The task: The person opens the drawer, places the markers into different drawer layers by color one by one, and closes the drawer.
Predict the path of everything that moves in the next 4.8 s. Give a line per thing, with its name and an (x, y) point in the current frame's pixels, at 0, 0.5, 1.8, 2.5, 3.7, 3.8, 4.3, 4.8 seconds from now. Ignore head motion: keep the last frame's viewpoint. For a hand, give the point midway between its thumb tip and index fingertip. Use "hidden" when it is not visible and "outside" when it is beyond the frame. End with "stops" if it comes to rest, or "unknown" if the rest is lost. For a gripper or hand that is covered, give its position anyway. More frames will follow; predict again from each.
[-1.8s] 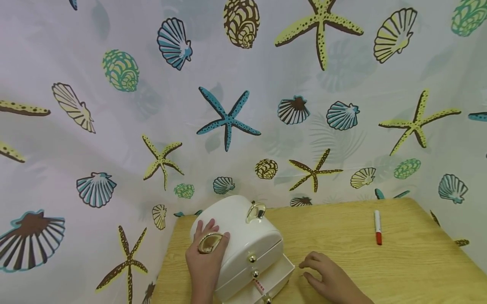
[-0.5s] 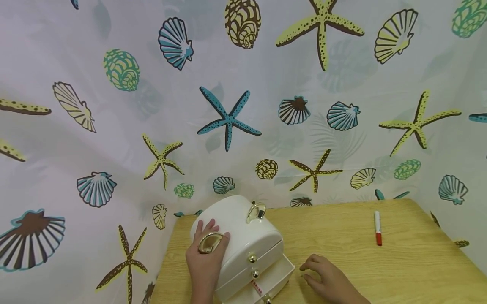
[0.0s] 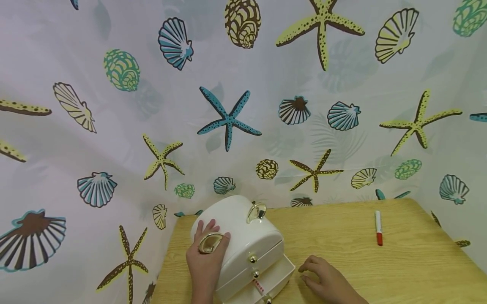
right hand: (299, 270) (299, 271) (292, 273) (291, 274) (286, 273) stops

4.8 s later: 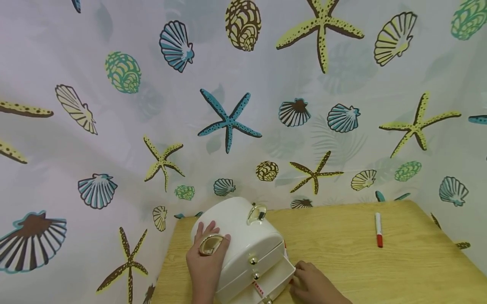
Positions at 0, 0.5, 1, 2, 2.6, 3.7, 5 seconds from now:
white marker with red cap: (287, 254) (290, 258) (292, 261) (295, 266) (295, 266) (296, 262) (297, 253)

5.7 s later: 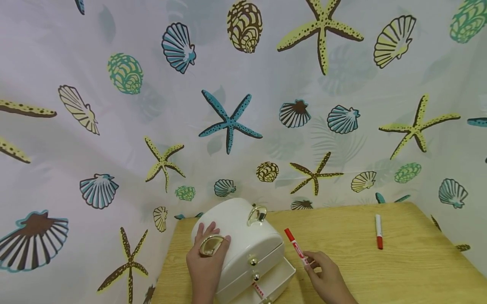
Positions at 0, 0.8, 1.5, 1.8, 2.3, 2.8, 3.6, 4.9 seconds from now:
white marker with red cap: (298, 248) (299, 241) (293, 245) (289, 249) (285, 254) (277, 262) (268, 278) (265, 279)
right hand: (301, 254) (303, 249) (297, 250) (294, 251) (291, 256) (284, 262) (277, 272) (278, 269)

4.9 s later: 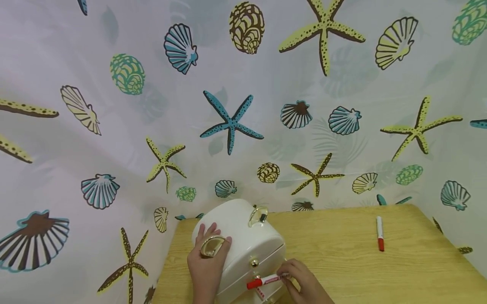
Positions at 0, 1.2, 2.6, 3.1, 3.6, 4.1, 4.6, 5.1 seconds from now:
right hand: (279, 271) (295, 264) (313, 259) (322, 254) (329, 248) (333, 247) (338, 242) (348, 239)

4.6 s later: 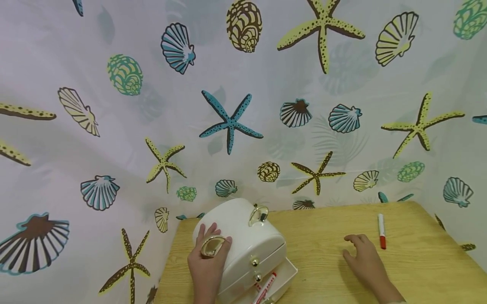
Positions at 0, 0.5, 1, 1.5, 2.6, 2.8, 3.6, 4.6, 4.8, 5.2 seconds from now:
right hand: (339, 241) (349, 238) (354, 237) (353, 240) (364, 236) (366, 235) (375, 233) stops

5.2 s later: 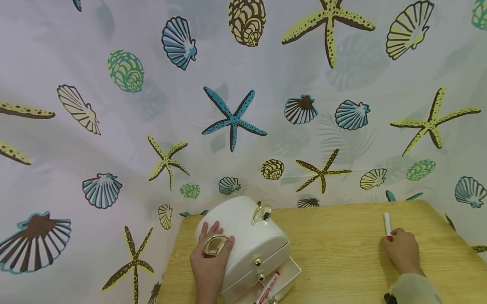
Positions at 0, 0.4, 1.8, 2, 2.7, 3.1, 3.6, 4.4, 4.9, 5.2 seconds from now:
white marker with red cap: (388, 228) (387, 227) (376, 224) (374, 224) (369, 230) (363, 231) (352, 234) (333, 238) (318, 243) (312, 246)
right hand: (383, 231) (386, 231) (378, 230) (375, 230) (370, 235) (364, 236) (352, 238) (334, 241) (321, 246) (316, 248)

